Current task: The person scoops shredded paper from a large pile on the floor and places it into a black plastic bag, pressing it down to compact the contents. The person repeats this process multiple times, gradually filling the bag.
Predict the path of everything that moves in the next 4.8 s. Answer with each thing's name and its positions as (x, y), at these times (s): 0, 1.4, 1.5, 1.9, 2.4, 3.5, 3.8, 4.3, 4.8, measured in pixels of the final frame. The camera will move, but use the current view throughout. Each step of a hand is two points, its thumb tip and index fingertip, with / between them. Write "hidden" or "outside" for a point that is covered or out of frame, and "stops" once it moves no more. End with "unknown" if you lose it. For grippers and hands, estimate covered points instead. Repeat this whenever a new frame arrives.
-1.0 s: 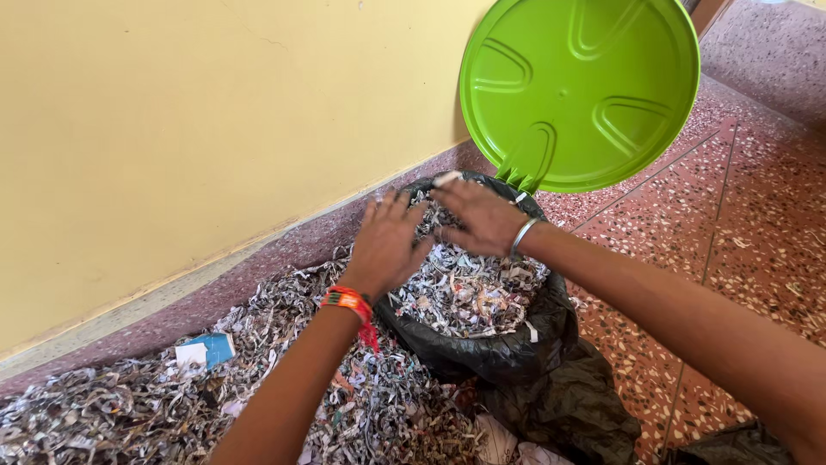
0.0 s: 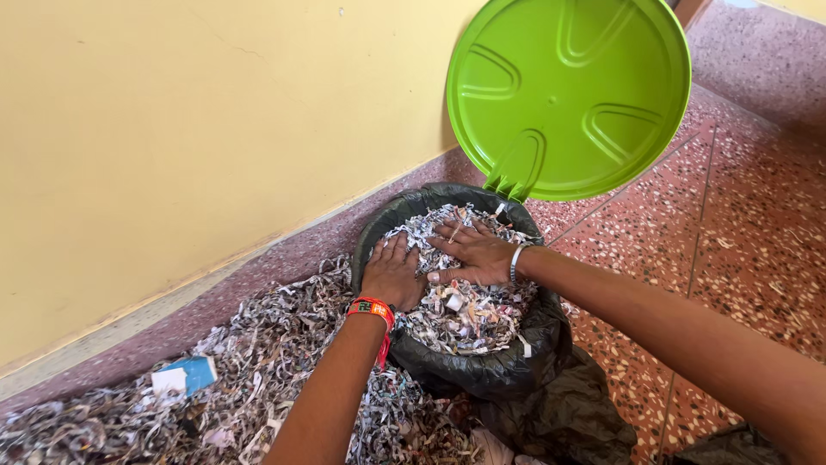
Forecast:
bunch of shredded paper: hidden hidden hidden hidden hidden hidden hidden (183, 392) (181, 360)
left hand: (429, 275)/(412, 246) (425, 341)/(423, 264) (429, 343)/(424, 266) (466, 319)/(443, 230) (447, 340)/(432, 252) (144, 417)/(143, 342) (106, 449)/(111, 383) (113, 450)/(109, 428) (139, 364)/(139, 357)
right hand: (439, 284)/(430, 235) (438, 273)/(424, 233) (432, 276)/(421, 223) (493, 335)/(469, 242) (489, 342)/(471, 265) (284, 325)/(257, 296) (257, 346)/(229, 324) (260, 382)/(247, 335) (220, 335)/(198, 320)

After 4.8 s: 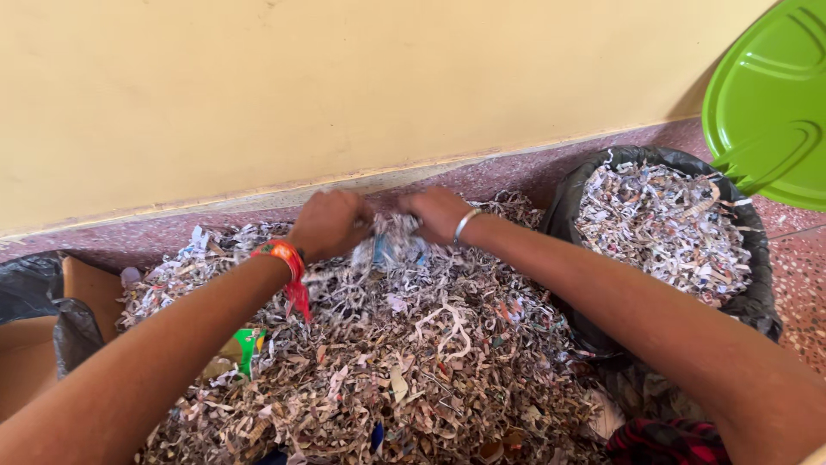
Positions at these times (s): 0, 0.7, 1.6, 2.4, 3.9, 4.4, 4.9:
bunch of shredded paper: (388, 242) (387, 257) (371, 236) (393, 181) (432, 252) (431, 268) (429, 211)
left hand: (367, 230)/(365, 225) (351, 305)/(372, 242) (361, 219)/(365, 213) (386, 181)/(370, 165) (394, 315)/(406, 278) (401, 305)/(410, 284) (440, 262)/(433, 233)
right hand: (418, 234)/(406, 215) (440, 288)/(408, 230) (396, 238)/(387, 228) (410, 178)/(393, 158) (482, 270)/(464, 233) (466, 264)/(444, 255) (430, 220)/(417, 205)

